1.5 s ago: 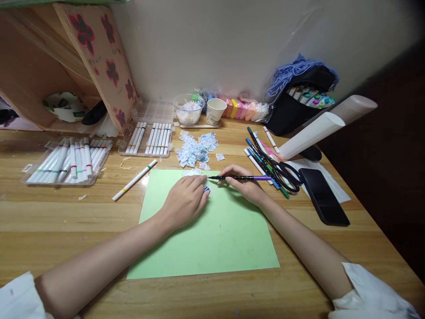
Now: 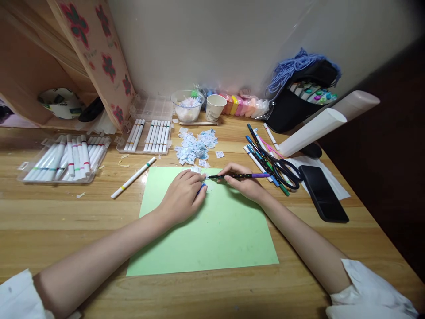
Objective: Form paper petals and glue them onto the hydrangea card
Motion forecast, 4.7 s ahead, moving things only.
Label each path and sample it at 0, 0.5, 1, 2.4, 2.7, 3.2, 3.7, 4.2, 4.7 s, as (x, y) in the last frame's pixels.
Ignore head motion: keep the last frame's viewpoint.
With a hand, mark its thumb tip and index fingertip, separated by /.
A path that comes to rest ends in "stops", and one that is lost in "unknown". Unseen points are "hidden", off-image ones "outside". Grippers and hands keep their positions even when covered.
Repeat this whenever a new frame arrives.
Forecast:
black brush pen with purple end: (239, 176) (238, 179) (230, 191) (231, 183) (224, 182) (247, 172) (240, 172) (240, 172) (238, 175)
blue pen cap: (203, 186) (199, 186) (196, 185) (202, 188) (202, 193) (205, 199) (207, 204) (202, 197) (207, 206)
small paper petal: (207, 180) (207, 174) (205, 177) (206, 167) hidden hidden hidden hidden hidden
left hand: (207, 188)/(205, 192) (204, 185)/(203, 191) (201, 182)/(202, 188) (206, 188)/(205, 193) (207, 191)/(207, 195) (211, 198)/(210, 202) (213, 203)/(210, 207) (207, 195)/(205, 200) (212, 204)/(210, 206)
right hand: (223, 177)/(220, 177) (224, 175)/(213, 171) (219, 184)/(207, 181) (220, 179)/(210, 172) (217, 182)/(208, 169) (233, 167)/(225, 181) (226, 170)/(221, 180) (227, 170)/(221, 179) (223, 174)/(218, 182)

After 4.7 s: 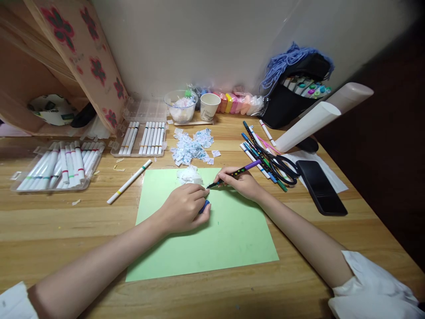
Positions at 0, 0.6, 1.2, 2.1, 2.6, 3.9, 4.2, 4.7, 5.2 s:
black brush pen with purple end: (234, 174) (236, 172) (237, 172) (239, 193) (231, 194) (220, 181) (217, 184) (223, 183) (240, 173)
blue pen cap: (205, 206) (204, 206) (204, 206) (204, 206) (183, 181) (179, 180) (183, 182) (190, 182) (210, 197)
right hand: (219, 174)/(215, 182) (219, 174)/(215, 182) (221, 171)/(219, 180) (219, 188)/(209, 183) (214, 187)/(207, 186) (205, 185)/(209, 178) (203, 185)/(207, 183) (208, 184)/(214, 181) (231, 163)/(219, 175)

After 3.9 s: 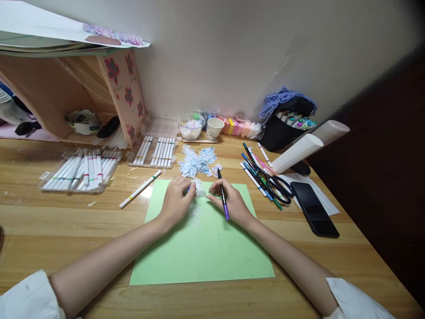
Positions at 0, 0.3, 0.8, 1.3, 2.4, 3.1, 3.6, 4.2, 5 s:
black brush pen with purple end: (223, 194) (220, 197) (226, 197) (241, 188) stops
blue pen cap: (187, 191) (190, 192) (197, 193) (213, 209) (214, 208) (214, 209) (214, 208) (214, 208) (211, 203)
left hand: (196, 183)/(195, 197) (201, 187)/(198, 200) (204, 192)/(204, 199) (215, 212)/(211, 211) (215, 210)/(214, 206) (215, 211)/(214, 207) (215, 211)/(214, 207) (216, 211)/(214, 208) (212, 207)/(210, 204)
right hand: (209, 197)/(213, 191) (208, 196)/(211, 195) (212, 196)/(217, 194) (233, 178)/(222, 188) (225, 180)/(223, 190) (227, 178)/(224, 188) (228, 177)/(226, 188) (230, 176)/(228, 190) (225, 182)/(223, 193)

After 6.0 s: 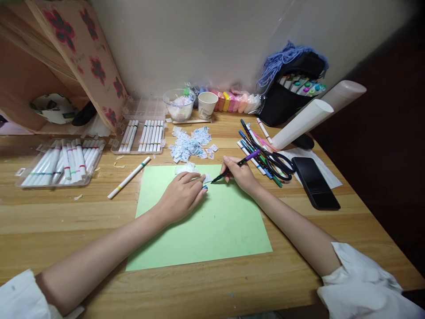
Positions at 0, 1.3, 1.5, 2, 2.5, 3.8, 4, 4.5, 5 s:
black brush pen with purple end: (236, 167) (227, 171) (231, 173) (233, 176) (229, 171) (225, 171) (226, 172) stops
blue pen cap: (205, 188) (186, 169) (192, 179) (205, 192) (205, 193) (204, 192) (205, 192) (204, 191) (199, 185)
left hand: (205, 191)/(203, 191) (187, 172)/(189, 175) (195, 179)/(197, 184) (207, 194)/(203, 195) (207, 195)/(203, 197) (206, 194)/(203, 194) (206, 194)/(202, 194) (205, 194)/(201, 196) (201, 188)/(198, 190)
right hand: (224, 157)/(221, 173) (214, 167)/(210, 166) (218, 167)/(211, 166) (220, 169)/(209, 164) (215, 173)/(211, 172) (213, 173)/(206, 171) (213, 174)/(207, 173) stops

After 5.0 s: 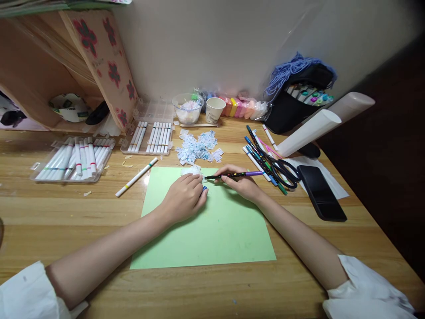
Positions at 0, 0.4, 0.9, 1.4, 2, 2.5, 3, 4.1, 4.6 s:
black brush pen with purple end: (234, 175) (235, 175) (235, 175) (231, 180) (233, 179) (222, 183) (225, 179) (242, 173) (242, 173)
blue pen cap: (205, 188) (205, 188) (205, 189) hidden hidden hidden hidden (204, 190) (211, 203)
small paper petal: hidden hidden hidden hidden hidden hidden (202, 178) (207, 183) (215, 186)
left hand: (207, 191)/(203, 193) (207, 192)/(204, 193) (207, 192)/(203, 193) (201, 182)/(202, 188) (199, 177)/(204, 182) (189, 166)/(191, 180) (199, 177)/(200, 182) (207, 192)/(200, 197) (214, 207)/(210, 207)
right hand: (220, 177)/(216, 177) (220, 178)/(217, 179) (221, 175)/(217, 176) (219, 182)/(214, 182) (220, 179)/(211, 178) (216, 182)/(208, 178) (217, 178)/(209, 171) (227, 165)/(223, 180) (227, 165)/(222, 179)

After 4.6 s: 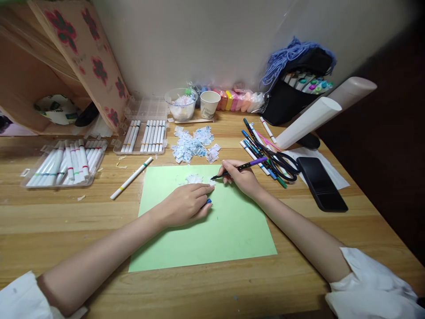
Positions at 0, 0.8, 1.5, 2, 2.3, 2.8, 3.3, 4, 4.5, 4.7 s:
black brush pen with purple end: (239, 168) (238, 171) (241, 172) (242, 168) (243, 169) (243, 172) (243, 173) (243, 172) (237, 173) (234, 180)
blue pen cap: (209, 201) (210, 201) (210, 201) (210, 201) (210, 201) (210, 200) (206, 193) (206, 193) (202, 182) (203, 184)
left hand: (212, 205)/(208, 205) (212, 205)/(206, 203) (212, 205)/(205, 204) (212, 204)/(204, 204) (212, 205)/(205, 204) (211, 203)/(205, 204) (209, 196)/(207, 194) (209, 196)/(206, 197) (204, 184)/(200, 190) (205, 186)/(202, 188)
right hand: (223, 162)/(219, 175) (218, 176)/(217, 174) (222, 176)/(225, 177) (222, 167)/(220, 172) (223, 168)/(219, 176) (225, 171)/(222, 178) (222, 175)/(219, 182) (226, 175)/(223, 182) (220, 174)/(220, 173) (215, 184)/(214, 181)

